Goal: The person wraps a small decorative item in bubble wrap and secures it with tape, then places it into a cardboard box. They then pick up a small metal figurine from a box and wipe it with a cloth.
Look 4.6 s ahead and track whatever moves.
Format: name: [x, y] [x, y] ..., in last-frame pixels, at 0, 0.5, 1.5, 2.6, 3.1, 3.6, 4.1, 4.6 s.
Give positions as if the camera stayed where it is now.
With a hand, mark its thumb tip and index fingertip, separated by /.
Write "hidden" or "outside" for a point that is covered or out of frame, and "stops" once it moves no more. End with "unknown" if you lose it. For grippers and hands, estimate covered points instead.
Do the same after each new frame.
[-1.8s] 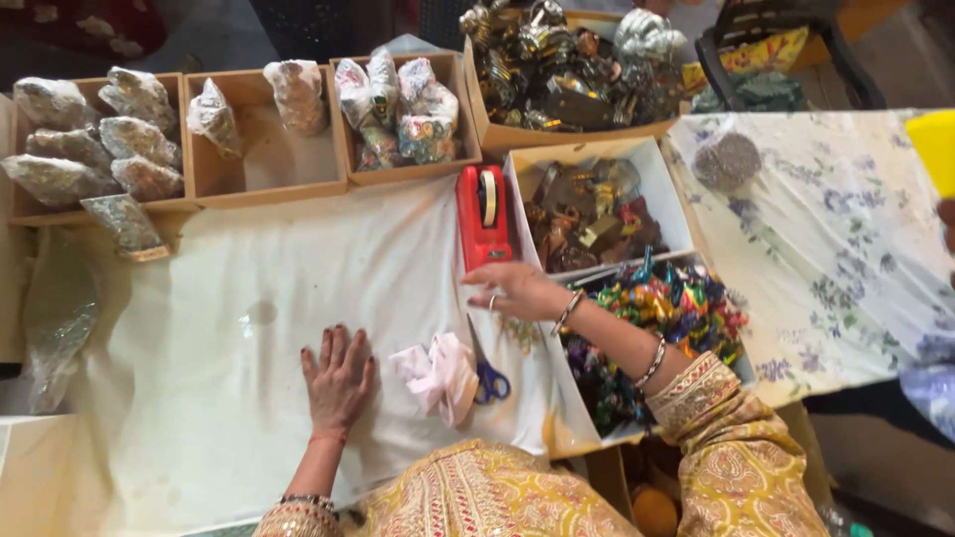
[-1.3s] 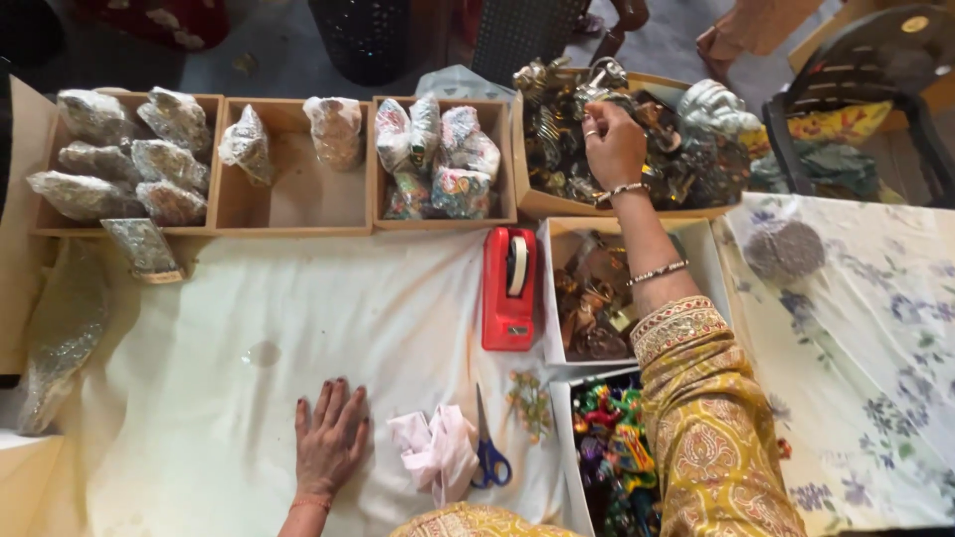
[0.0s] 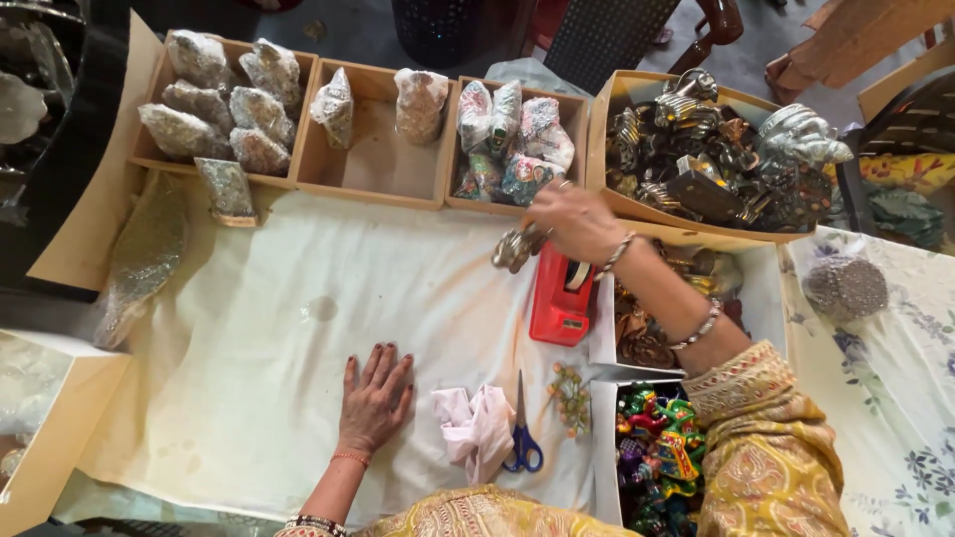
metal elephant figurine: [694, 88] [694, 88] [701, 90] [470, 260] [478, 233] [484, 242] stops
right hand: [551, 223]/[531, 221] [521, 242]/[507, 241] [700, 126]/[712, 114] [507, 263]/[499, 267] [483, 264]/[483, 257] [485, 275]/[484, 274] [577, 229]/[573, 224] [724, 128]/[726, 127]

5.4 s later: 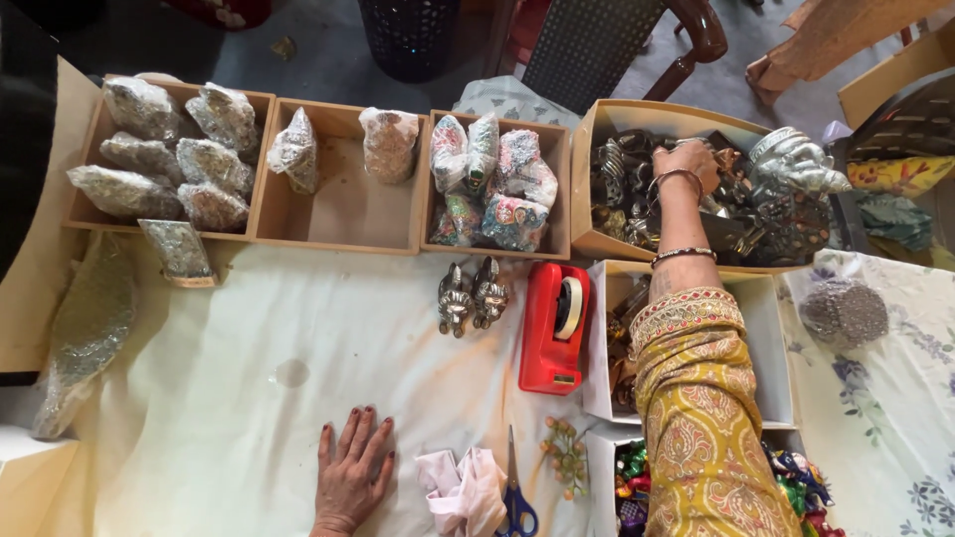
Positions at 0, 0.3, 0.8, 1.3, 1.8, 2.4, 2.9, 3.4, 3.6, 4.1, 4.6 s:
metal elephant figurine: hidden hidden [696, 124] [551, 319] [450, 426] [445, 436] [425, 443] [445, 421] [495, 372] [493, 370] [476, 375]
pale pink cloth: [461, 491] [461, 491] [461, 491] [461, 491] [461, 491] [461, 491] [461, 491] [461, 491] [461, 491] [461, 491] [435, 476]
right hand: [659, 150]/[680, 156] [690, 135]/[687, 149] [717, 133]/[700, 146] [606, 286]/[600, 308] [473, 410]/[486, 410] [484, 423]/[495, 414] [438, 430]/[475, 416] [440, 406]/[475, 388] [484, 357]/[519, 346] [493, 370]/[535, 355] [424, 506]/[440, 470]

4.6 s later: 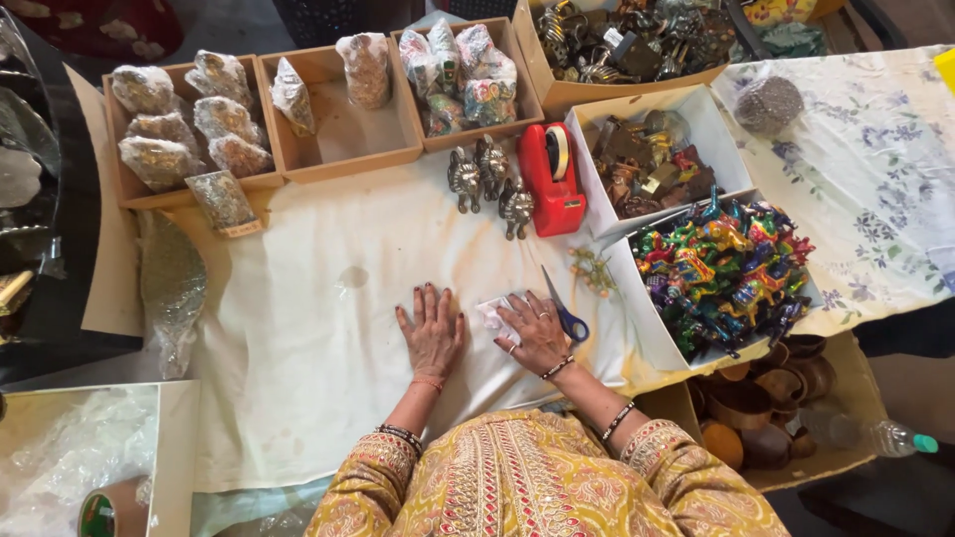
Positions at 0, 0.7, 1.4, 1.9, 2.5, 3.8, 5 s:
pale pink cloth: [498, 316] [496, 318] [496, 315] [487, 312] [486, 305] [386, 424] [502, 208]
left hand: [459, 317]/[445, 290] [462, 388]/[449, 348] [462, 375]/[451, 338] [468, 401]/[447, 372] [435, 463]/[430, 456] [424, 404]/[436, 399] [392, 404]/[381, 376]
right hand: [498, 341]/[500, 308] [498, 337]/[499, 311] [501, 343]/[497, 305] [492, 342]/[486, 304] [492, 334]/[486, 298] [408, 445]/[389, 424] [495, 228]/[497, 204]

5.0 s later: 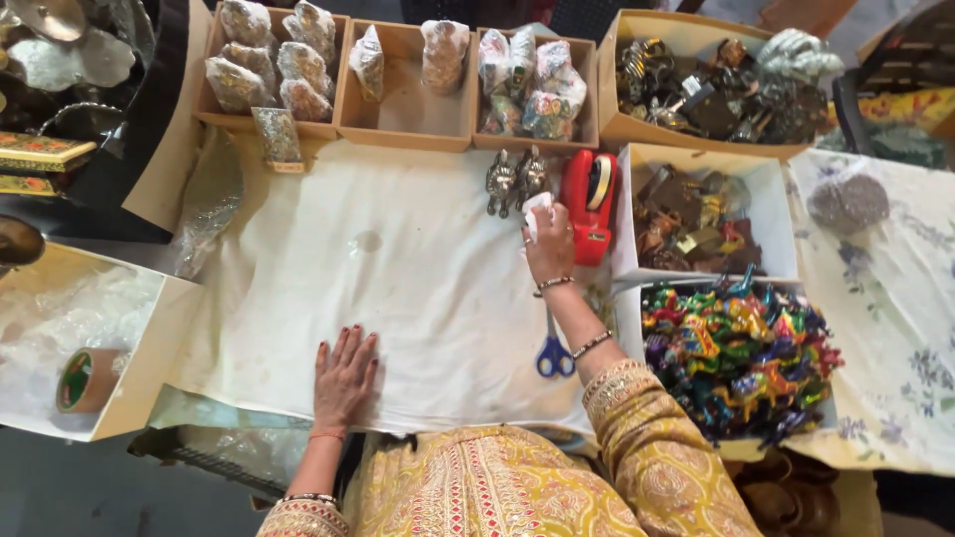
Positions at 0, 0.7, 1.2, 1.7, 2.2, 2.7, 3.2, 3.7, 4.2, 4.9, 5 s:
metal elephant figurine: hidden [409, 321] [436, 297] [437, 294] [414, 312] [423, 309] [426, 318] [446, 302] [446, 302] [427, 302] [436, 286]
pale pink cloth: [537, 213] [426, 331] [490, 293] [478, 316] [418, 265] [407, 259] [426, 283] [521, 310] [513, 307] [449, 304] [424, 310]
left hand: [373, 361]/[371, 332] [388, 359]/[375, 324] [440, 321]/[423, 289] [426, 329]/[414, 288] [419, 330]/[412, 299] [423, 332]/[414, 301] [432, 331]/[420, 307] [332, 278]/[320, 256] [348, 299]/[330, 267] [406, 334]/[395, 288] [422, 331]/[424, 292]
right hand: [524, 230]/[534, 208] [456, 346]/[428, 337] [495, 312]/[496, 288] [483, 349]/[479, 329] [415, 306]/[430, 280] [419, 277]/[421, 256] [451, 320]/[436, 308] [543, 340]/[543, 330] [520, 356]/[524, 320] [466, 343]/[451, 327] [433, 340]/[421, 317]

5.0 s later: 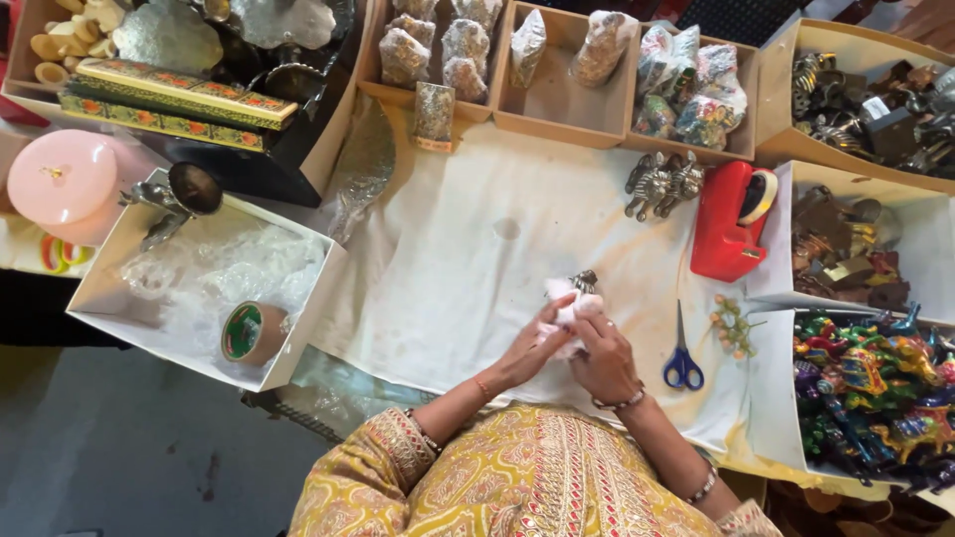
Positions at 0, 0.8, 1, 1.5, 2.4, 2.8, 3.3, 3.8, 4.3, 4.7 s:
metal elephant figurine: [582, 291] [575, 300] [572, 296] [560, 298] [577, 292] [559, 307] [579, 298] [581, 290] [584, 296] [569, 275]
pale pink cloth: [571, 313] [576, 336] [606, 319] [563, 289] [571, 337] [563, 271] [577, 340] [583, 309] [622, 345] [617, 346]
left hand: [571, 333]/[573, 295] [559, 340]/[577, 351] [550, 322]/[550, 300] [548, 334]/[540, 286] [551, 335]/[548, 280] [558, 333]/[546, 282] [558, 333]/[549, 280] [558, 334]/[550, 283] [558, 327]/[562, 291] [539, 273]/[543, 283]
right hand: [575, 344]/[570, 319] [582, 343]/[579, 326] [605, 308]/[610, 302] [554, 308]/[552, 282] [556, 356]/[547, 340] [559, 288]/[563, 265] [587, 354]/[576, 338] [586, 328]/[575, 306] [629, 372]/[614, 346] [624, 372]/[613, 346]

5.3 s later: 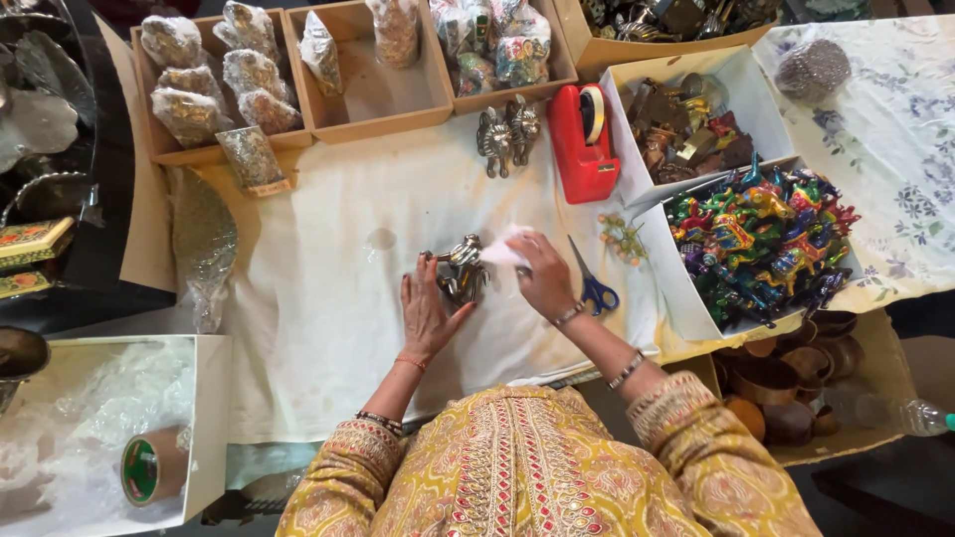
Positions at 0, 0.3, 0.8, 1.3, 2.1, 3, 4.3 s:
metal elephant figurine: [463, 267] [452, 290] [458, 287] [465, 263] [466, 269] [468, 271] [455, 284]
pale pink cloth: [504, 249] [456, 250] [453, 246] [472, 304] [498, 303] [518, 289] [470, 247]
right hand: [521, 270]/[508, 245] [455, 285]/[449, 252] [467, 271]/[453, 251] [490, 324]/[476, 310] [490, 323]/[489, 314] [520, 302]/[515, 299] [466, 261]/[458, 244]

